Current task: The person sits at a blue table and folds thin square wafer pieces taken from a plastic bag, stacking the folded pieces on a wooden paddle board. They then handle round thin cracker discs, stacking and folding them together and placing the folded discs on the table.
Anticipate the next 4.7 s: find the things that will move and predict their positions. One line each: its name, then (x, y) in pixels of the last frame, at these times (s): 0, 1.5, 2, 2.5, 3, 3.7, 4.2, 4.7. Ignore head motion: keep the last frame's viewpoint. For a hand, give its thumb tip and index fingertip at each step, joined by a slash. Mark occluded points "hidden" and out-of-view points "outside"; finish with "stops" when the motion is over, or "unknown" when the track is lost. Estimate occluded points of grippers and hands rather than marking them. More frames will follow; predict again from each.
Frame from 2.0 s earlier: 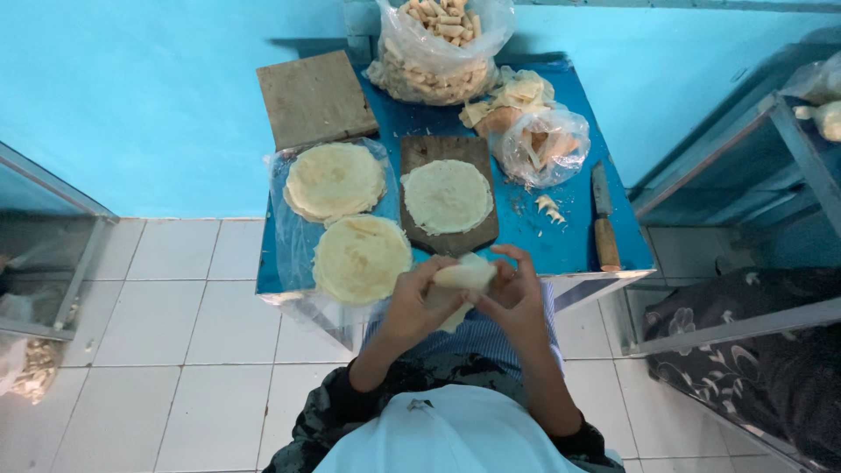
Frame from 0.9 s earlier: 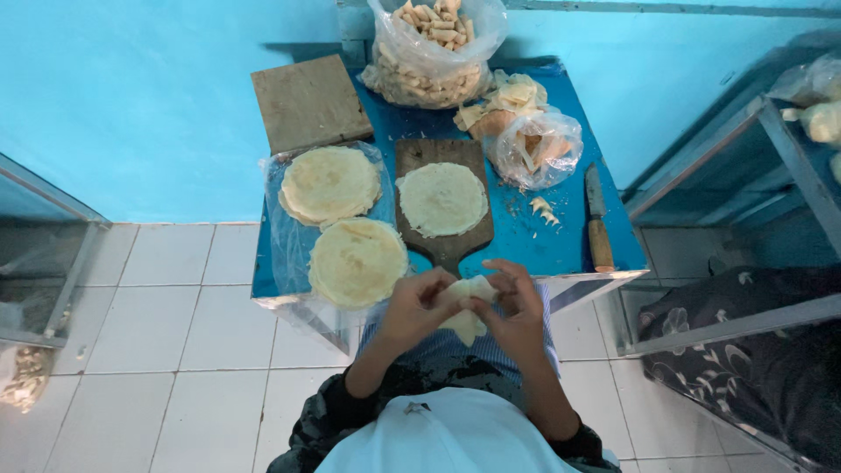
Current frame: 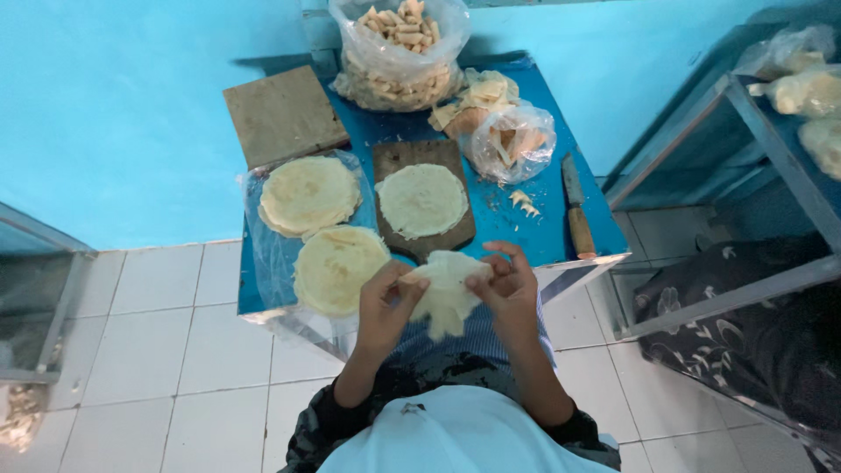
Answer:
thin round pale wrapper: (445, 289) (502, 282) (440, 197) (430, 199) (427, 201) (430, 217) (434, 204) (426, 203)
left hand: (427, 284)/(422, 280) (373, 265)/(370, 247) (418, 201)/(410, 192) (408, 220)/(406, 214) (408, 229)/(410, 208) (412, 210)/(411, 199) (410, 179)/(407, 178) (403, 196)/(399, 184)
right hand: (463, 285)/(481, 245) (501, 280)/(510, 241) (469, 192)/(460, 151) (464, 218)/(453, 195) (470, 234)/(449, 207) (466, 198)/(471, 156) (453, 180)/(457, 146) (450, 220)/(439, 186)

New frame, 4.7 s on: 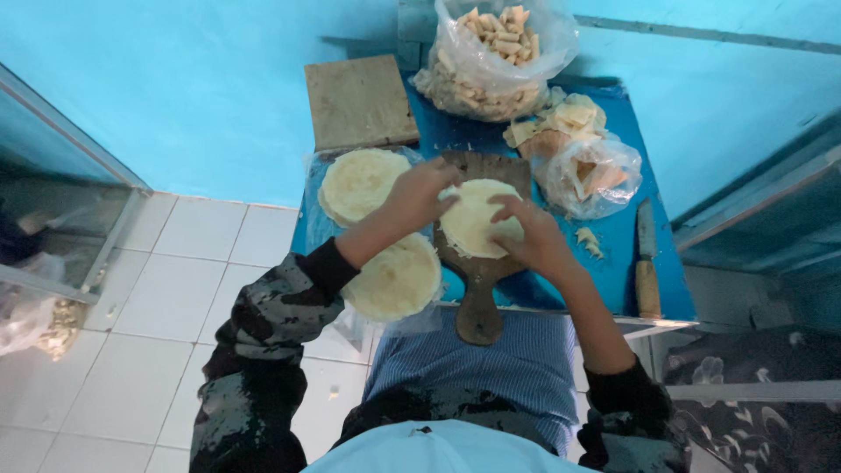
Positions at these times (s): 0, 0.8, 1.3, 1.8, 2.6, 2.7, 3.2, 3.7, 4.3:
thin round pale wrapper: (393, 277) (393, 277) (390, 264) (397, 268) (373, 236) (372, 236) (385, 254) (410, 249) (452, 246)
left hand: (455, 202)/(454, 190) (459, 257)/(459, 246) (422, 294)/(420, 284) (378, 241)/(371, 238) (352, 200)/(351, 197) (359, 204)/(358, 200) (365, 256)/(361, 242) (405, 236)/(402, 228) (397, 259)/(392, 222)
right hand: (498, 238)/(496, 202) (508, 251)/(500, 224) (455, 301)/(448, 276) (441, 310)/(432, 283) (440, 308)/(427, 278) (431, 295)/(422, 263) (418, 262)/(416, 190) (420, 270)/(419, 182) (469, 221)/(491, 168)

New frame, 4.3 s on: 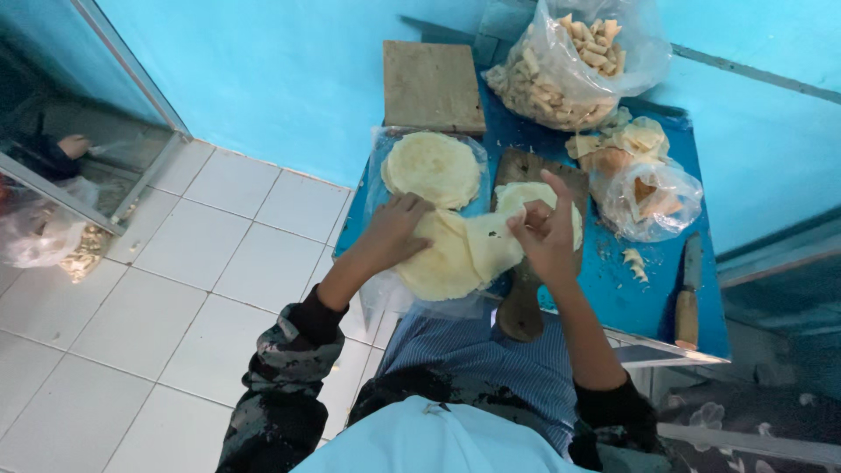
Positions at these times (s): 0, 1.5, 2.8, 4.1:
thin round pale wrapper: (494, 242) (531, 216) stops
thin round pale wrapper: (435, 260) (435, 260) (430, 243) (386, 168)
stack of round wrappers: (438, 260) (438, 260) (438, 260) (442, 236)
left hand: (431, 245)/(433, 209) (487, 222)/(496, 224) (448, 272)/(444, 263) (381, 141)/(373, 150)
right hand: (509, 222)/(543, 174) (550, 249)/(546, 230) (475, 302)/(471, 276) (455, 282)/(461, 239)

